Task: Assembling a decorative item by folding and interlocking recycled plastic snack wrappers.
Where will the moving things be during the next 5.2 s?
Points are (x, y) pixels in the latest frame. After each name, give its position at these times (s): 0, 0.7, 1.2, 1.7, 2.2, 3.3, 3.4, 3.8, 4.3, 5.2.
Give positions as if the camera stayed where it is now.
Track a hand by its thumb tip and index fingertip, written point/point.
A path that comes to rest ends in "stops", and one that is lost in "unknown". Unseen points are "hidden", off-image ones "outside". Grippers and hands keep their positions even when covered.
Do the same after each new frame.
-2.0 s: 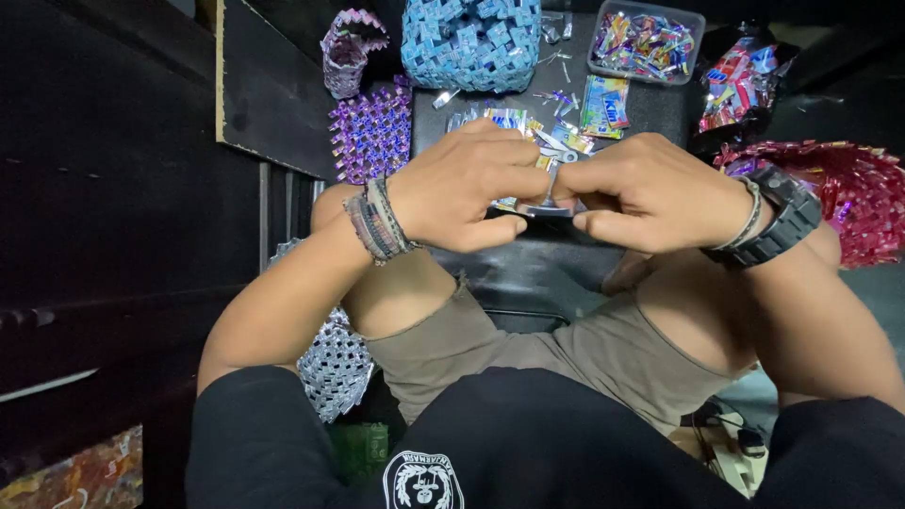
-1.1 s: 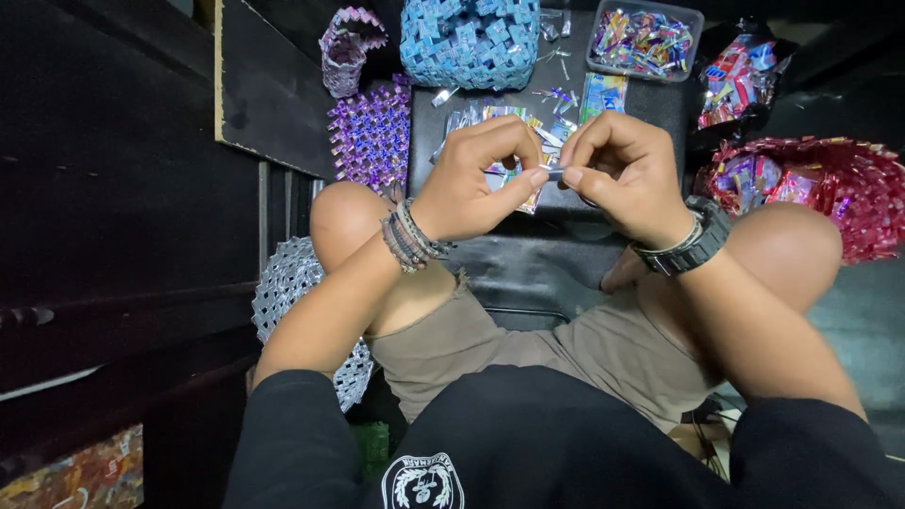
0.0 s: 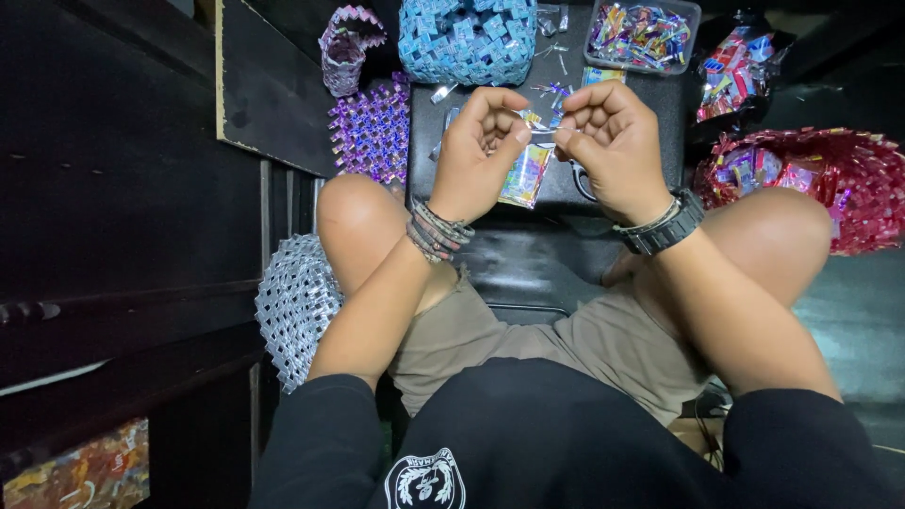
folded silver wrapper strip: (540, 130) (548, 120) (529, 113) (538, 122) (543, 134) (544, 134) (544, 130) (539, 126) (545, 124) (553, 129)
left hand: (522, 135)/(522, 105) (540, 139)/(541, 113) (527, 126)/(527, 110) (525, 126)/(530, 110) (527, 135)/(533, 131) (529, 133)/(534, 139) (526, 131)/(533, 133) (543, 140)/(541, 124) (530, 134)/(538, 112) (539, 133)/(544, 130)
right hand: (564, 136)/(571, 106) (543, 122)/(550, 109) (551, 125)/(541, 103) (553, 132)/(554, 117) (557, 139)/(557, 125) (556, 136)/(560, 136) (557, 133)/(561, 132) (561, 133)/(572, 123) (565, 133)/(572, 118) (570, 126)/(579, 116)

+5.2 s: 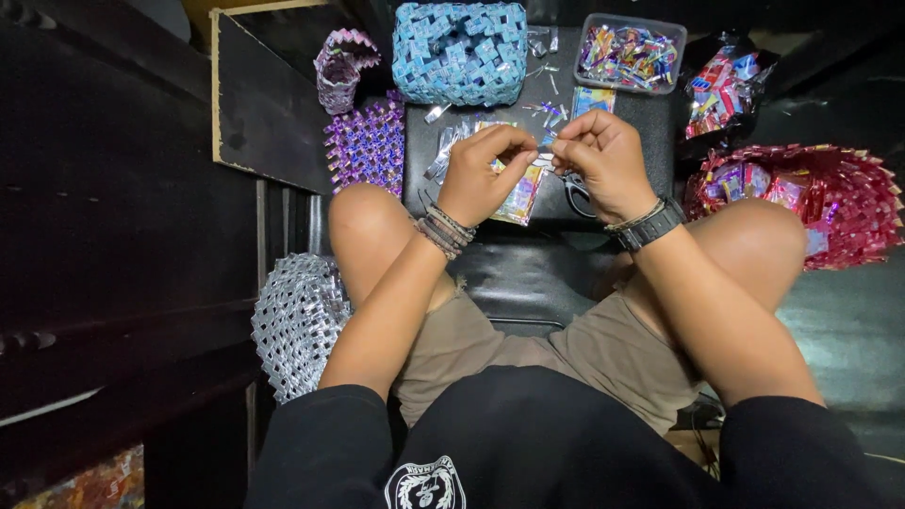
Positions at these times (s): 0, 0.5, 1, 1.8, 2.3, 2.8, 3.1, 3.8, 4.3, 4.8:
folded silver wrapper strip: (544, 147) (544, 146) (535, 142) (536, 142) (539, 144) (538, 143) (535, 134) (528, 125) (540, 133) (544, 129)
left hand: (531, 152)/(536, 149) (529, 147)/(530, 149) (535, 149)/(535, 135) (530, 146)/(537, 133) (529, 145)/(535, 143) (526, 150)/(528, 146) (526, 145)/(527, 124) (513, 135)/(514, 137) (529, 145)/(526, 149) (526, 144)/(522, 147)
right hand: (560, 144)/(569, 134) (556, 144)/(566, 133) (553, 144)/(565, 136) (542, 151)/(542, 139) (550, 149)/(550, 138) (550, 145)/(550, 144) (551, 142)/(560, 130) (587, 122)/(580, 102) (555, 124)/(550, 138) (593, 101)/(566, 123)

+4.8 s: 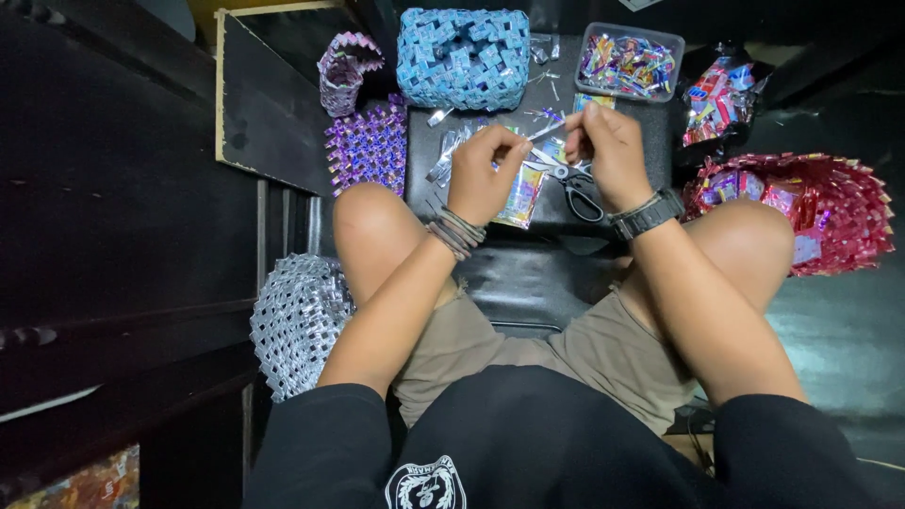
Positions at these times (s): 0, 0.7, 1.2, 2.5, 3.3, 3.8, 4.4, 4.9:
folded silver wrapper strip: (544, 130) (541, 140) (540, 132) (531, 124) (524, 135) (531, 143) (533, 146) (525, 145)
left hand: (527, 145)/(523, 148) (528, 146)/(533, 153) (527, 138)/(530, 148) (522, 140)/(525, 146) (506, 128)/(518, 144) (522, 147)/(526, 144) (526, 155)/(523, 150) (518, 150)/(516, 152)
right hand: (593, 103)/(566, 125) (553, 140)/(548, 120) (542, 137)/(542, 133) (549, 123)/(546, 116) (542, 137)/(537, 127) (545, 140)/(540, 133) (546, 143)/(542, 138) (531, 153)/(530, 140)

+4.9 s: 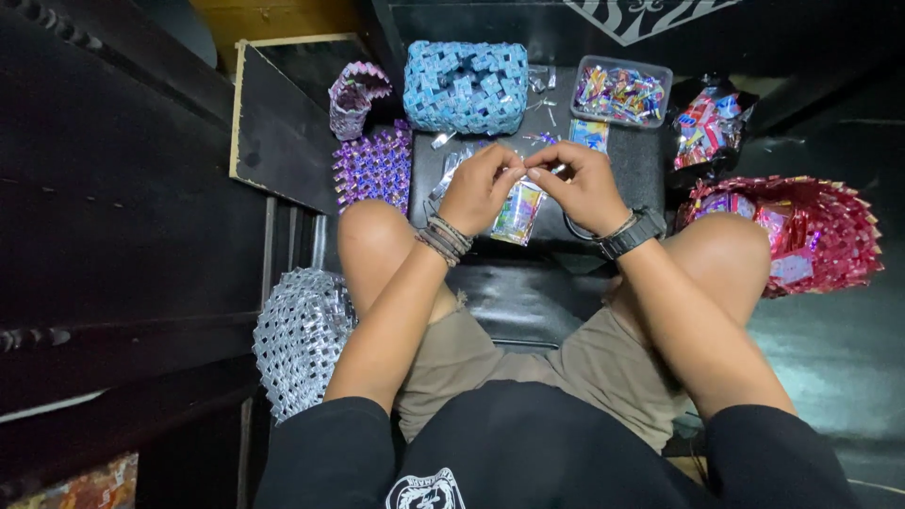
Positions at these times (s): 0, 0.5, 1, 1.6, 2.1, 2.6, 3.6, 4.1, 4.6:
left hand: (519, 172)/(517, 173) (513, 170)/(518, 160) (517, 174)/(521, 173) (523, 172)/(525, 165) (514, 165)/(520, 160) (518, 166)/(520, 166) (527, 175)/(528, 178) (525, 170)/(527, 172) (517, 150)/(523, 173)
right hand: (531, 174)/(531, 163) (533, 176)/(536, 164) (538, 179)/(537, 172) (534, 170)/(539, 153) (540, 163)/(539, 148) (541, 157)/(540, 158) (551, 161)/(551, 145) (535, 157)/(543, 161) (543, 144)/(538, 157)

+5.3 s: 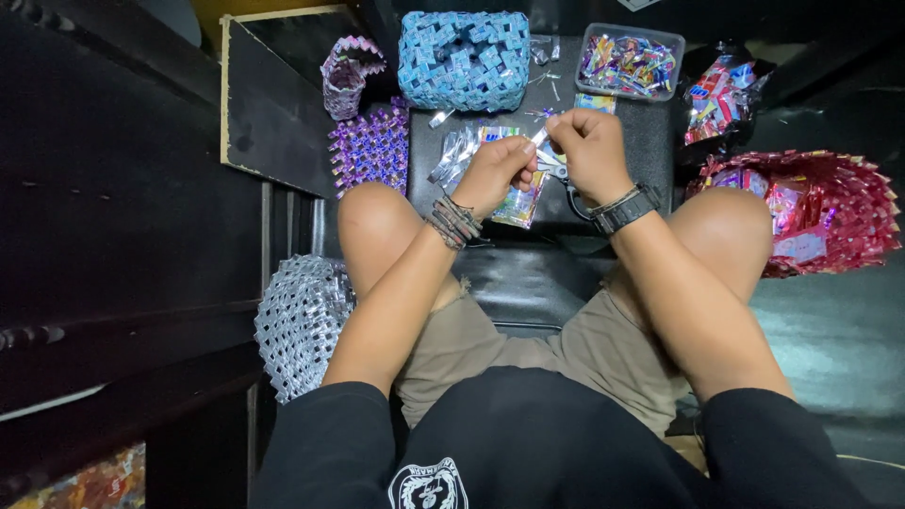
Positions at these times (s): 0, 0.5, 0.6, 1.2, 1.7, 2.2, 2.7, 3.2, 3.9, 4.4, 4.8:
folded silver wrapper strip: (540, 137) (524, 147) (522, 146) (521, 138) (519, 134) (518, 142) (519, 145) (517, 141) (523, 143) stops
left hand: (530, 142)/(536, 165) (511, 137)/(508, 163) (507, 136)/(513, 166) (521, 146)/(521, 125) (511, 139)/(510, 123) (512, 141)/(514, 127) (512, 146)/(517, 136) (506, 139)/(513, 129) (511, 146)/(521, 136) stops
right hand: (552, 122)/(547, 139) (538, 151)/(536, 138) (536, 147)/(534, 134) (537, 144)/(538, 131) (528, 144)/(527, 135) (530, 146)/(525, 142) (528, 150)/(531, 147) (528, 153)/(531, 142) (529, 152)/(533, 149) (530, 157)/(535, 156) (536, 151)/(533, 147)

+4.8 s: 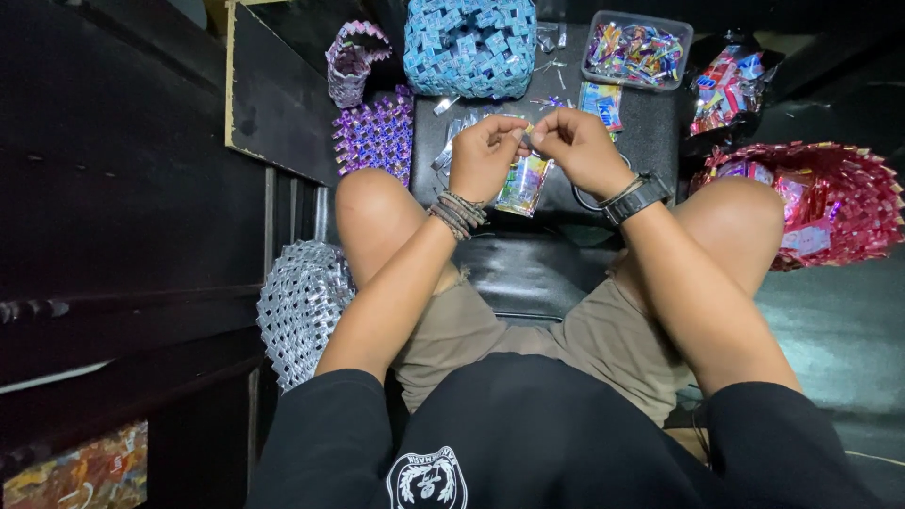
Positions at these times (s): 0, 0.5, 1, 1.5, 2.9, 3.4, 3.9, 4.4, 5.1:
folded silver wrapper strip: (527, 134) (527, 132) (532, 135) (532, 137) (533, 129) (486, 121) (422, 113) (430, 136) (456, 138)
narrow silver strip: hidden hidden hidden hidden (545, 118) (558, 89) (542, 131) (527, 149) hidden
left hand: (515, 134)/(525, 126) (517, 131)/(521, 120) (521, 137)/(526, 131) (512, 132)/(531, 122) (522, 127)/(529, 143) (482, 116)/(493, 125) (419, 111)/(428, 113) (429, 132)/(436, 140) (456, 138)/(458, 142)
right hand: (541, 141)/(538, 136) (539, 140)/(539, 126) (537, 142)/(540, 116) (558, 142)/(561, 112) (547, 127)/(546, 96) (576, 85)/(573, 98) (549, 116)/(548, 125) (517, 149)/(523, 149) (572, 185)/(578, 175)

